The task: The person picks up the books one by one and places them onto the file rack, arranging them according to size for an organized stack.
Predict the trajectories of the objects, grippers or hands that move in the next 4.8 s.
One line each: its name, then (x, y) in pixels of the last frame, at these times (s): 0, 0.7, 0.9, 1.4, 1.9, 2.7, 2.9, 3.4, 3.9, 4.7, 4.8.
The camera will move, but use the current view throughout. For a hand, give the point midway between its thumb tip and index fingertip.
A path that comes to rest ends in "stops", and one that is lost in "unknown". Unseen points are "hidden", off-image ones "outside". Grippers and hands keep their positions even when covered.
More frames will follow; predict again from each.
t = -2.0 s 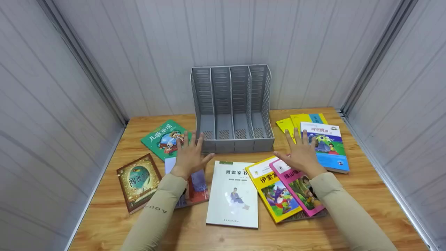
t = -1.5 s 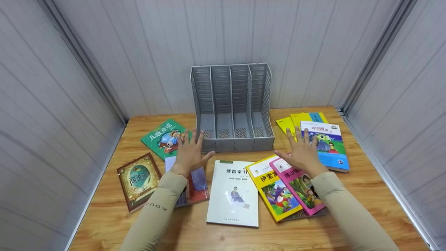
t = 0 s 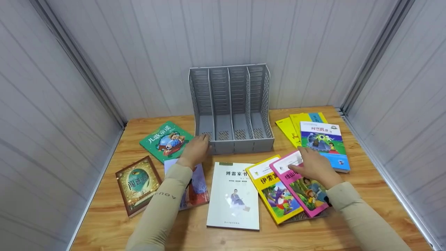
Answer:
pink children's book: (300, 183) (300, 183) (300, 183) (301, 182) (303, 182) (306, 180) (306, 178) (305, 172) (302, 161) (293, 146) (290, 145)
right hand: (291, 156) (292, 168) (294, 171) (300, 172) (306, 172) (313, 168) (311, 166) (308, 156) (310, 146) (304, 134) (302, 133)

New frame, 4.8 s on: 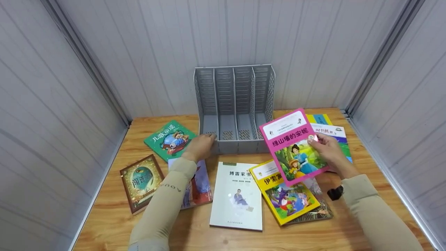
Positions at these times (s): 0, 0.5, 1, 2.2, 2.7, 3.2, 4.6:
pink children's book: (295, 146) (283, 142) (271, 138) (254, 137) (246, 131) (230, 119) (201, 105)
left hand: (212, 140) (228, 133) (239, 132) (239, 131) (235, 126) (222, 118) (195, 111)
right hand: (307, 134) (295, 128) (283, 125) (265, 126) (260, 122) (259, 119) (259, 138)

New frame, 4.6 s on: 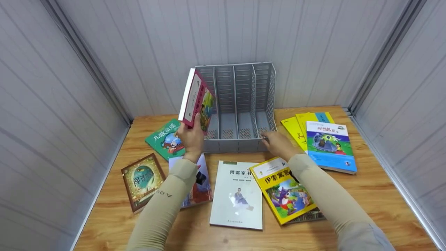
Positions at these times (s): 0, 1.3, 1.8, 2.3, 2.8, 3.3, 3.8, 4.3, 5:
pink children's book: (199, 103) (201, 101) (202, 104) (202, 108) stops
left hand: (194, 110) (198, 107) (200, 109) (201, 115) (200, 117) (197, 116) (198, 115) (191, 106) (207, 118)
right hand: (259, 136) (262, 138) (262, 138) (262, 138) (262, 139) (262, 139) (262, 138) (262, 138) (272, 130)

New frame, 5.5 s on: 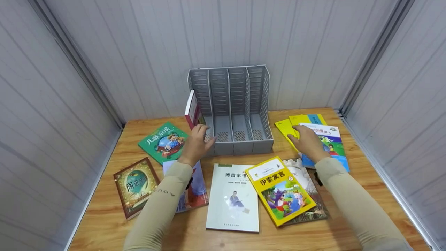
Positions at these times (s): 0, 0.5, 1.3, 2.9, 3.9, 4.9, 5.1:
blue and white illustrated book: (326, 146) (326, 146) (323, 146) (323, 145) hidden (321, 130) (318, 127)
left hand: (211, 131) (214, 141) (210, 144) stops
right hand: (288, 130) (306, 135) (325, 150) (337, 154) unknown

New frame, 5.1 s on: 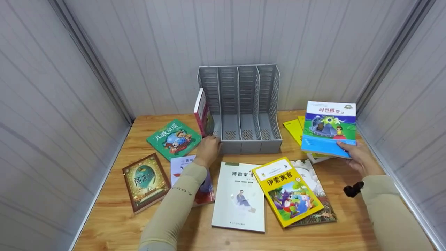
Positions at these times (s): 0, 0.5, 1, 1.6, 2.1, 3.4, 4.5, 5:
blue and white illustrated book: (329, 129) (322, 125) (309, 123) (291, 124) (275, 132) (252, 128) (223, 100) (208, 96)
left hand: (218, 141) (218, 142) (221, 139) (236, 129) (240, 125) (233, 117) (206, 101) (196, 98)
right hand: (335, 138) (330, 133) (319, 132) (306, 131) (291, 135) (270, 135) (269, 132) (266, 138)

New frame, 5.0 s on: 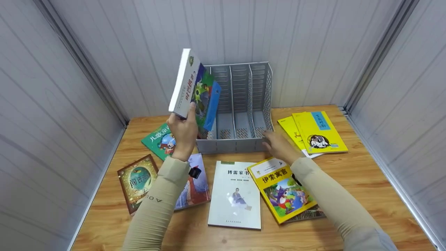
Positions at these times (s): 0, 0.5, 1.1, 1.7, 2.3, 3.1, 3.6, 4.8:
blue and white illustrated book: (199, 96) (194, 93) (198, 95) (203, 103) (203, 108) (207, 106) (201, 109) (202, 111)
left hand: (188, 97) (187, 97) (196, 103) (201, 111) (202, 115) (202, 120) (196, 119) (217, 141)

